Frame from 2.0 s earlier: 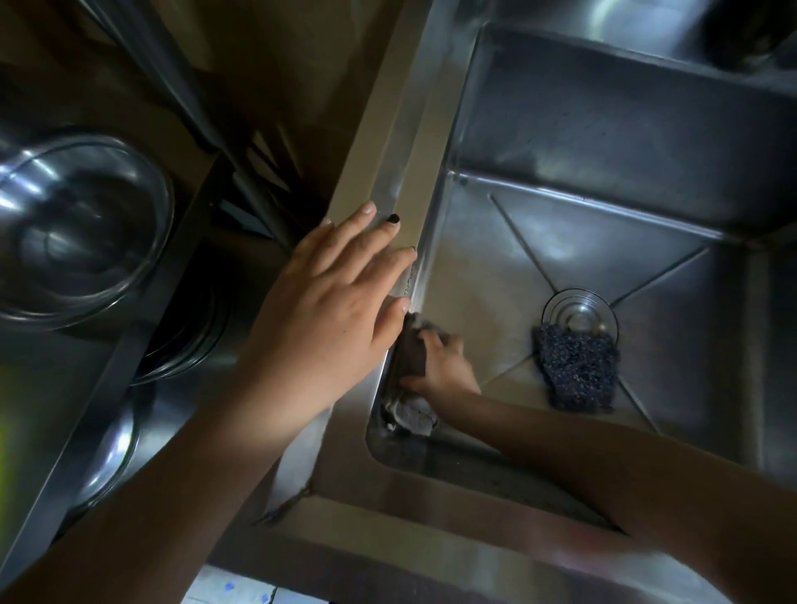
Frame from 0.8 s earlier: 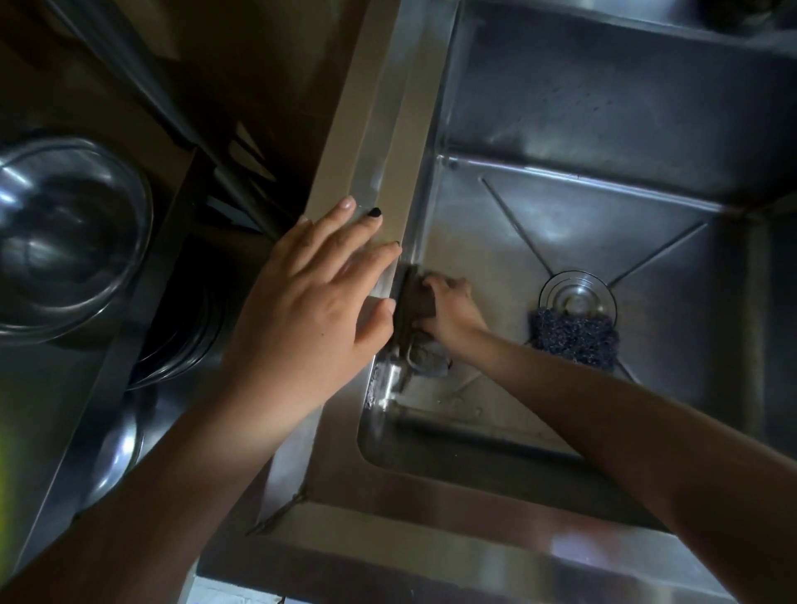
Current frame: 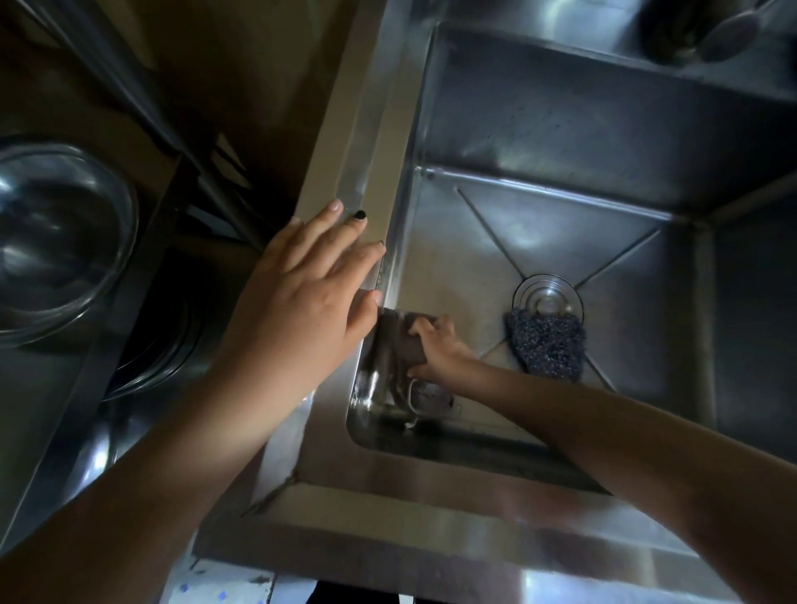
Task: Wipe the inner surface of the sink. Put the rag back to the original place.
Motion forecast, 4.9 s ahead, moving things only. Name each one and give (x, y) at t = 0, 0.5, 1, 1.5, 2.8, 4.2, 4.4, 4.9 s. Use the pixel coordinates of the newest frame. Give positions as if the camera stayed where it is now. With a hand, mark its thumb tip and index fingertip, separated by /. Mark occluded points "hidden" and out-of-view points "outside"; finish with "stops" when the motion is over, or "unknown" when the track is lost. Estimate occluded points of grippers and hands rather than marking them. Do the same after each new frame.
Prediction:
gray rag: (418, 364) (462, 359) (461, 386) (443, 329) (484, 384) (717, 391) (731, 403) (706, 408)
left hand: (371, 285)/(367, 247) (380, 306)/(366, 262) (417, 384)/(351, 317) (415, 383)/(350, 315) (412, 388)/(355, 314) (619, 313)/(653, 260) (630, 306)/(665, 269) (553, 336)/(547, 312)
right hand: (409, 372)/(409, 332) (454, 366)/(450, 326) (454, 404)/(452, 372) (436, 338)/(442, 312) (490, 423)/(488, 386) (741, 374)/(763, 356) (756, 387)/(782, 372) (722, 380)/(739, 365)

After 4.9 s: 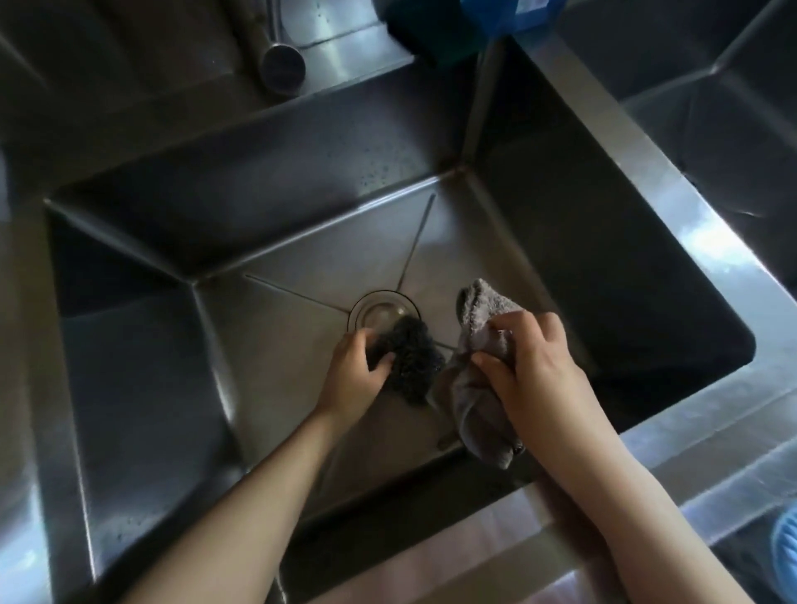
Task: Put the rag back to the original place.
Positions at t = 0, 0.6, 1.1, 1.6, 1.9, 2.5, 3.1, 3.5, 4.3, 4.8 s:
gray rag: (481, 377) (478, 379) (443, 360) (430, 357) (423, 348) (401, 363) (418, 396) (428, 398) (406, 421) (363, 430)
steel wool scrubber: (408, 357) (409, 361) (325, 291) (314, 294) (309, 300) stops
left hand: (390, 356)/(376, 335) (391, 354)/(381, 339) (299, 296)/(290, 295) (288, 301)/(281, 302) (275, 293)/(252, 290) (169, 359)/(128, 331) (266, 557)/(205, 566) (319, 550)/(273, 535) (358, 550)/(349, 577) (360, 542)/(342, 560)
right hand: (475, 346)/(487, 318) (475, 347)/(490, 321) (439, 332)/(452, 302) (427, 332)/(437, 299) (423, 323)/(431, 293) (398, 330)/(400, 299) (401, 396)/(379, 366) (415, 405)/(394, 390) (437, 436)/(406, 416) (388, 440)/(356, 427)

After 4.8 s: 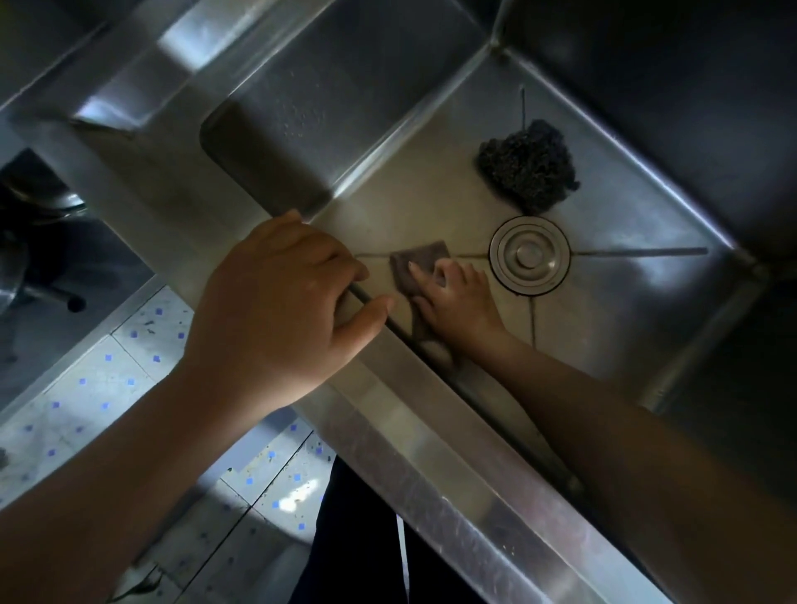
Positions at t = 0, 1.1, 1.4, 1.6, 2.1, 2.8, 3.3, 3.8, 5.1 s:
gray rag: (421, 276) (489, 323) (437, 319) (460, 278) (456, 340) (495, 344) (462, 313) (491, 370) (470, 311)
left hand: (383, 291)/(349, 286) (381, 288)/(350, 282) (385, 288)/(352, 281) (382, 290)/(351, 280) (382, 290)/(350, 283) (383, 289)/(349, 288) (379, 284)/(349, 284) (377, 289)/(349, 290) (351, 195)/(352, 170)
right hand: (421, 304)/(421, 269) (487, 343)/(494, 306) (442, 347)/(435, 309) (460, 302)/(462, 266) (461, 375)/(461, 334) (494, 377)/(500, 337) (460, 327)/(458, 288) (500, 422)/(498, 378) (463, 296)/(469, 262)

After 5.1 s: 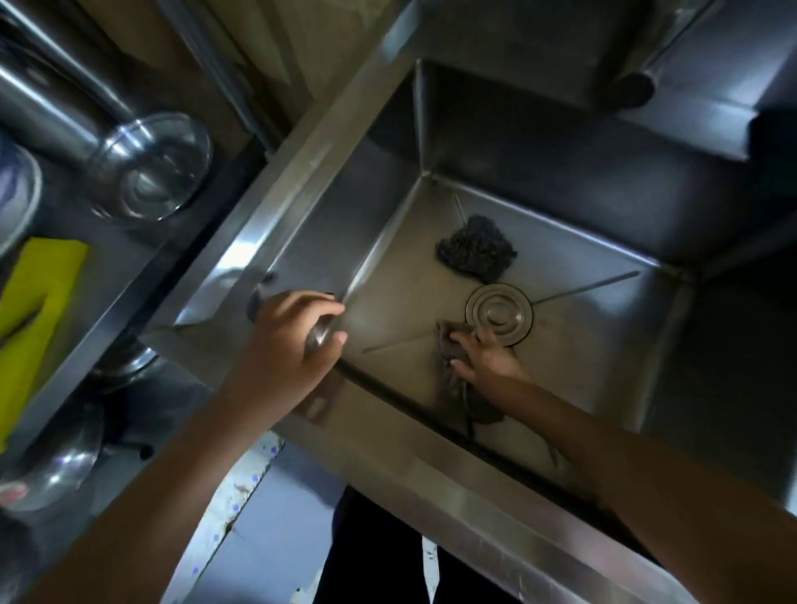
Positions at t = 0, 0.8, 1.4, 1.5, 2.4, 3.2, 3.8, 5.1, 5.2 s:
gray rag: (461, 371) (379, 336) (388, 316) (402, 305) (395, 294) (386, 308) (389, 303) (376, 177) (379, 163)
left hand: (341, 329)/(340, 309) (328, 192)/(345, 157) (324, 193)/(340, 158) (325, 194)/(340, 158) (327, 193)/(341, 155) (325, 193)/(339, 158) (334, 188)/(343, 162) (356, 103)/(373, 83) (369, 94)/(386, 75)
right hand: (451, 360)/(450, 332) (369, 322)/(385, 304) (375, 308)/(405, 290) (391, 299)/(423, 283) (381, 292)/(405, 269) (374, 302)/(400, 283) (382, 294)/(395, 275) (400, 165)/(405, 149) (401, 152)/(410, 138)

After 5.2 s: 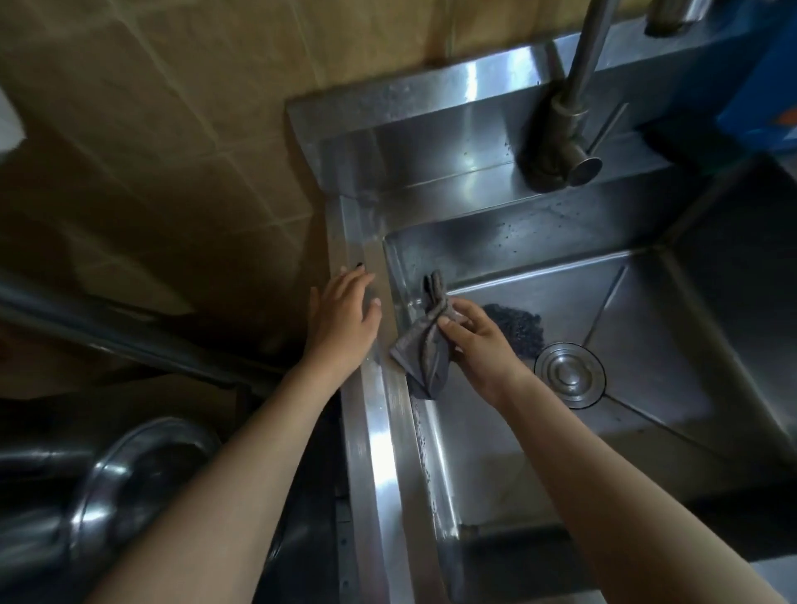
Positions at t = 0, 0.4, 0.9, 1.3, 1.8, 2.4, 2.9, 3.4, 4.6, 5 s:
gray rag: (425, 342) (401, 309) (395, 298) (397, 321) (395, 307) (398, 329) (394, 304) (398, 334) (405, 347) (400, 316)
left hand: (374, 294)/(370, 268) (382, 284)/(376, 251) stops
right hand: (438, 321)/(436, 305) (400, 287)/(391, 275) (392, 268)/(392, 246) (397, 292)/(393, 277) (388, 274)/(390, 257) (395, 299)/(397, 280) (392, 276)/(395, 259) (394, 305)/(397, 283) (399, 322)/(398, 312) (396, 291)/(394, 286)

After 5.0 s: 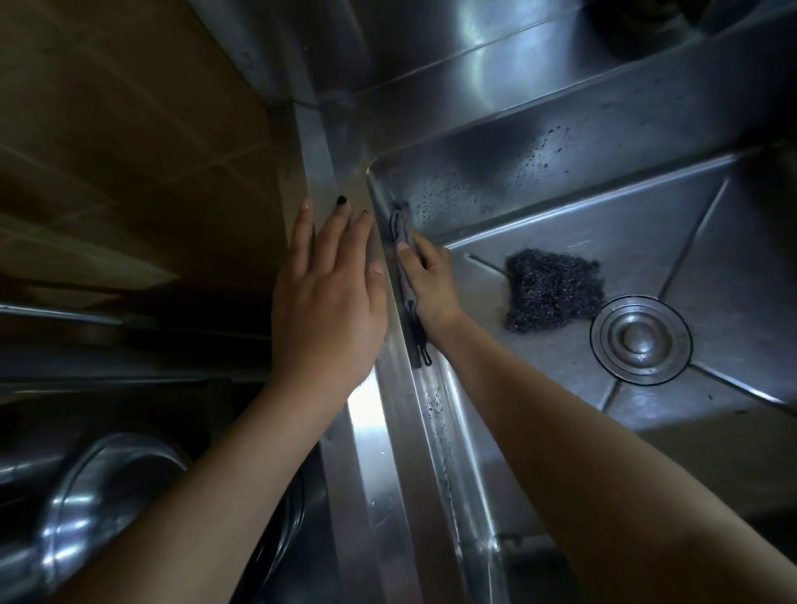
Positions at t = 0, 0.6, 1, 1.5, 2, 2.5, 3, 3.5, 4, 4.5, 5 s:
gray rag: (406, 281) (428, 350) (439, 356) (451, 384) (420, 383) (421, 369) (420, 407) (421, 355) (440, 423) (422, 349) (444, 404)
left hand: (374, 254)/(360, 199) (374, 255)/(359, 203) (371, 260)/(362, 219) (384, 365)/(374, 314) (407, 370)/(381, 303) (399, 369)/(375, 312) stops
right hand: (396, 248)/(395, 238) (426, 316)/(418, 306) (436, 311)/(423, 297) (449, 345)/(441, 319) (411, 355)/(417, 314) (419, 335)/(416, 301) (414, 371)/(410, 327) (419, 322)/(417, 290) (436, 379)/(432, 350) (416, 317)/(414, 290) (439, 374)/(439, 351)

